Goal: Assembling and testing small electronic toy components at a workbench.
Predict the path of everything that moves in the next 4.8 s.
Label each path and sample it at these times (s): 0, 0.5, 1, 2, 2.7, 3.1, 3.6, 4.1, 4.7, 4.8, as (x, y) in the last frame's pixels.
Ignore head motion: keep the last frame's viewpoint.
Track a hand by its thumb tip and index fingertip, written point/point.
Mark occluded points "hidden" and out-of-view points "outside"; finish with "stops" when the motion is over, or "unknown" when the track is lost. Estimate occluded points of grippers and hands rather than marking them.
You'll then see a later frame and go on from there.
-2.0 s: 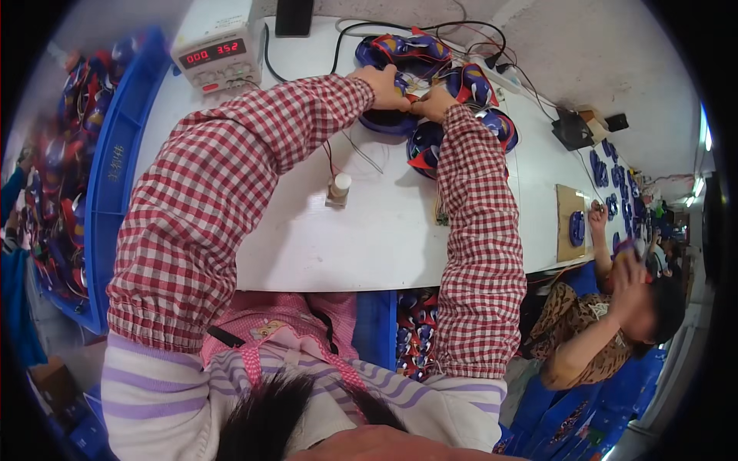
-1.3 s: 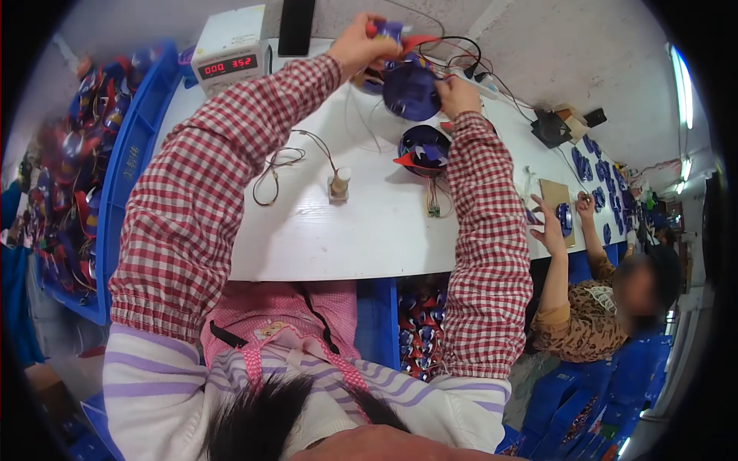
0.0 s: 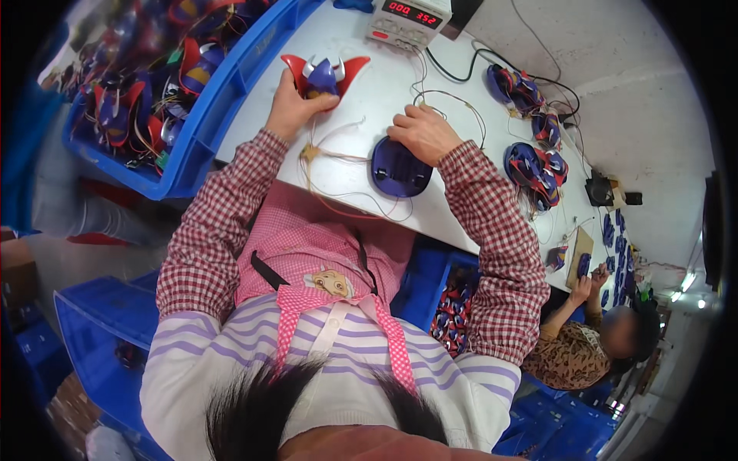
round purple toy base: (401, 166) (420, 176) (416, 170) (416, 169) (415, 170) (422, 165) stops
wired test probe with white knob: (465, 159) (465, 159) (465, 159) (431, 166) stops
wire harness with small circuit boards: (334, 156) (334, 156) (334, 156) (334, 156) (334, 156) (310, 143) (348, 175) (334, 151) (340, 138) (337, 140)
left hand: (336, 103)/(313, 77) (320, 98)/(295, 81) (404, 143)/(395, 133) (406, 142)/(401, 139) (401, 136)/(396, 134) (370, 158)/(378, 153) (353, 177)/(366, 165) (303, 147)/(296, 131) (308, 136)/(305, 132) (308, 136)/(304, 133)
right hand: (396, 137)/(397, 134) (412, 145)/(406, 138) (474, 150)/(489, 136) (427, 175)/(436, 164) (420, 170)/(428, 162) (439, 182)/(448, 173) (371, 181)/(365, 173) (374, 166)/(370, 161) unknown

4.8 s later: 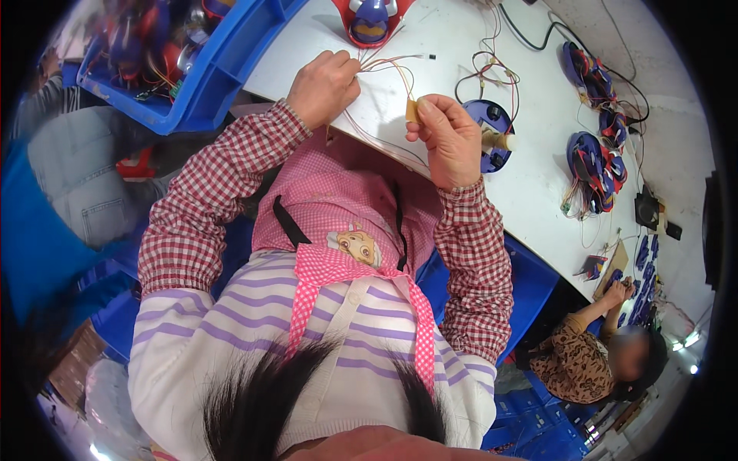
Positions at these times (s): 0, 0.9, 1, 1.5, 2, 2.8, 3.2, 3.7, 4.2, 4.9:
wire harness with small circuit boards: (390, 83) (365, 94) (363, 97) (349, 103) (350, 92) (344, 115) (347, 110) (349, 110) (342, 112) (345, 94)
left hand: (355, 75)/(351, 71) (334, 153)/(333, 143) (337, 155)/(343, 150) (349, 135)/(360, 145) (304, 131)/(310, 131) (364, 152)/(363, 155) (362, 148)/(362, 150) (360, 145)/(361, 144) (362, 147)/(373, 140) (367, 140)/(380, 127)
right hand: (425, 105)/(419, 100) (419, 109)/(415, 104) (420, 109)/(416, 102) (395, 129)/(387, 119) (406, 120)/(400, 110) (343, 70)/(322, 56) (335, 70)/(326, 59) (335, 64)/(331, 57) (331, 68)/(328, 59) (389, 144)/(387, 132)

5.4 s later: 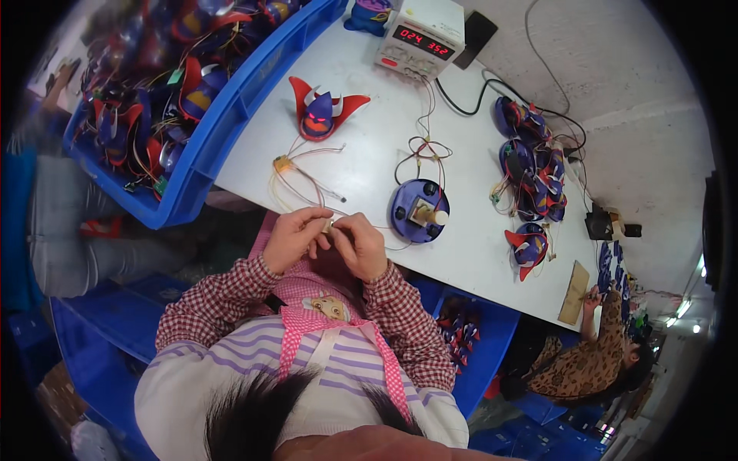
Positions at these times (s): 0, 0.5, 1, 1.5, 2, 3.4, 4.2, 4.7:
purple toy head with red collar: (321, 113) (321, 113) (321, 113) (321, 113) (321, 113) (321, 113) (321, 102) (312, 95)
round purple toy base: (419, 211) (419, 211) (419, 211) (419, 211) (419, 211) (429, 215) (393, 203) (393, 203)
wired test probe with white knob: (429, 214) (429, 214) (429, 214) (429, 214) (429, 214) (432, 214) (465, 188) (465, 188)
wire harness with small circuit boards: (302, 188) (301, 189) (302, 183) (302, 184) (301, 184) (325, 172) (325, 172) (305, 155)
left hand: (324, 223)/(334, 215) (323, 225)/(333, 217) (325, 223)/(336, 214) (328, 224)/(339, 215) (328, 222)/(338, 214) (410, 236)/(422, 176) (328, 125)/(296, 93) (329, 113)/(317, 90)
right hand: (337, 234)/(336, 226) (336, 235)/(336, 227) (339, 229)/(340, 224) (341, 232)/(341, 226) (341, 230)/(341, 225) (416, 211)/(426, 202) (378, 192)/(395, 161) (309, 157)/(304, 144)

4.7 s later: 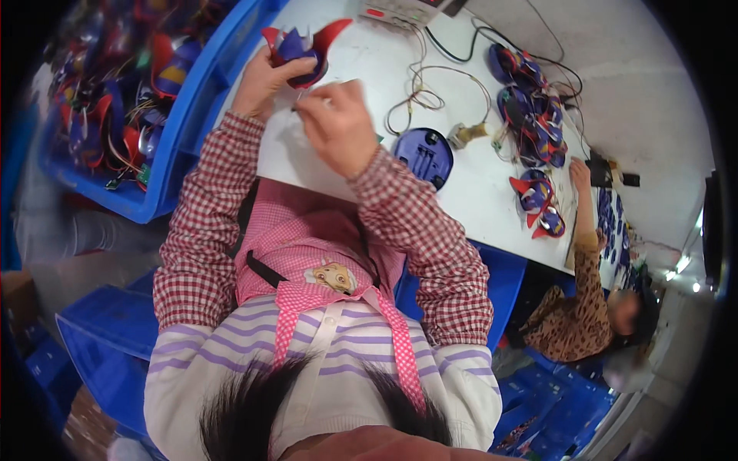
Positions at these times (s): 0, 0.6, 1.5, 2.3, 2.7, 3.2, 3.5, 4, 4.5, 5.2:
purple toy head with red collar: (299, 52) (431, 147) hidden outside hidden hidden hidden hidden hidden hidden
round purple toy base: (422, 158) (428, 180) hidden hidden hidden hidden hidden hidden hidden hidden
wire harness with small circuit boards: (297, 115) (387, 188) (52, 120) hidden hidden hidden hidden hidden hidden hidden
purple toy head with red collar: (533, 192) (533, 192) (533, 192) (533, 192) (533, 192) (533, 192) (533, 192) (533, 197) (594, 186) (455, 126)
round purple toy base: hidden hidden hidden hidden hidden (552, 183) (543, 184) (534, 186) (548, 212) (486, 207)
wire harness with small circuit boards: hidden hidden hidden hidden hidden hidden hidden hidden (545, 211) (433, 217)
left hand: (318, 68)/(302, 47) (420, 163)/(407, 137) unknown
right hand: (303, 116)/(296, 103) (443, 157)/(454, 151) (394, 146)/(387, 131) (360, 175)/(357, 171) (386, 180)/(385, 171) (509, 227)/(508, 218) (556, 206)/(554, 204) (539, 187)/(537, 182) (566, 207)/(564, 195) (511, 208)/(504, 200)

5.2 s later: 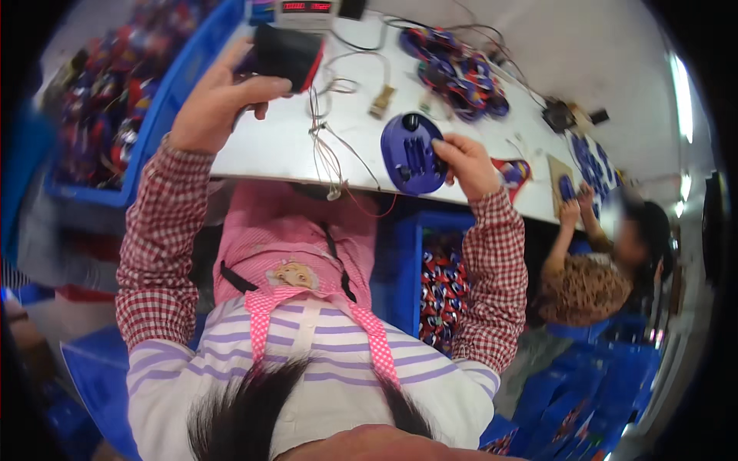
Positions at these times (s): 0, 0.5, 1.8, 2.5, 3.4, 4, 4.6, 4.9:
wired test probe with white knob: (382, 101) (382, 101) (377, 98) (350, 130) (361, 122) (353, 122) stops
purple toy head with red collar: (284, 58) (236, 83) (249, 82) stops
round purple toy base: (414, 153) (355, 150) (344, 138) (344, 143) (351, 129) stops
wire harness with small circuit boards: (326, 150) (246, 139) (246, 139) (246, 139) (246, 139) (260, 156) (258, 154) (264, 149)
left hand: (286, 87)/(288, 57) (245, 81)/(221, 85) (321, 119)/(311, 112) (332, 123)/(325, 121) (263, 115)/(264, 112) (274, 188)/(276, 185) (271, 190)/(275, 187) (238, 133)/(229, 132)
right hand: (438, 145)/(432, 143) (377, 141)/(377, 143) (371, 98)/(378, 94) (348, 141)/(350, 124) (353, 124)/(360, 115) (290, 180)/(286, 171) (287, 178)/(286, 174) (292, 170)/(291, 164)

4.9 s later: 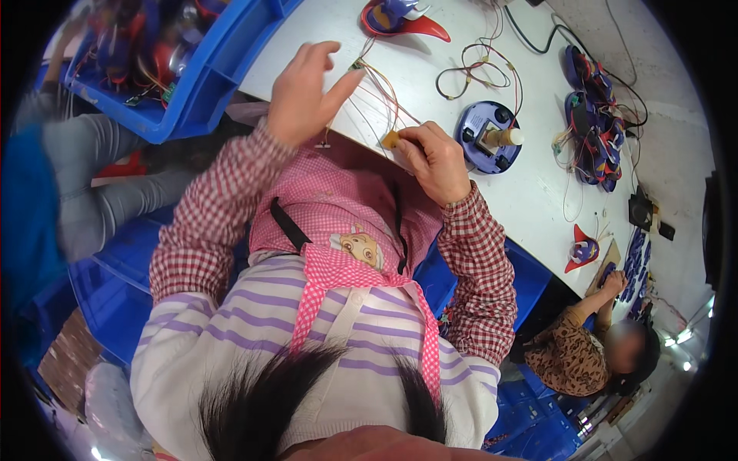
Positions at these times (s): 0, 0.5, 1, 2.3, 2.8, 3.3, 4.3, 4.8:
left hand: (355, 74)/(341, 65) (359, 69)/(344, 62) (348, 64)/(336, 59) (333, 153)/(337, 145) (367, 152)/(372, 155) (380, 142)/(374, 146) (397, 127)/(390, 141) (394, 128)/(392, 139)
right hand: (403, 145)/(403, 137) (341, 195)/(347, 174) (307, 158)/(311, 150) (348, 181)/(349, 165) (410, 155)/(412, 138) (392, 147)/(394, 137) (409, 139)/(410, 130) (408, 140)/(410, 132)

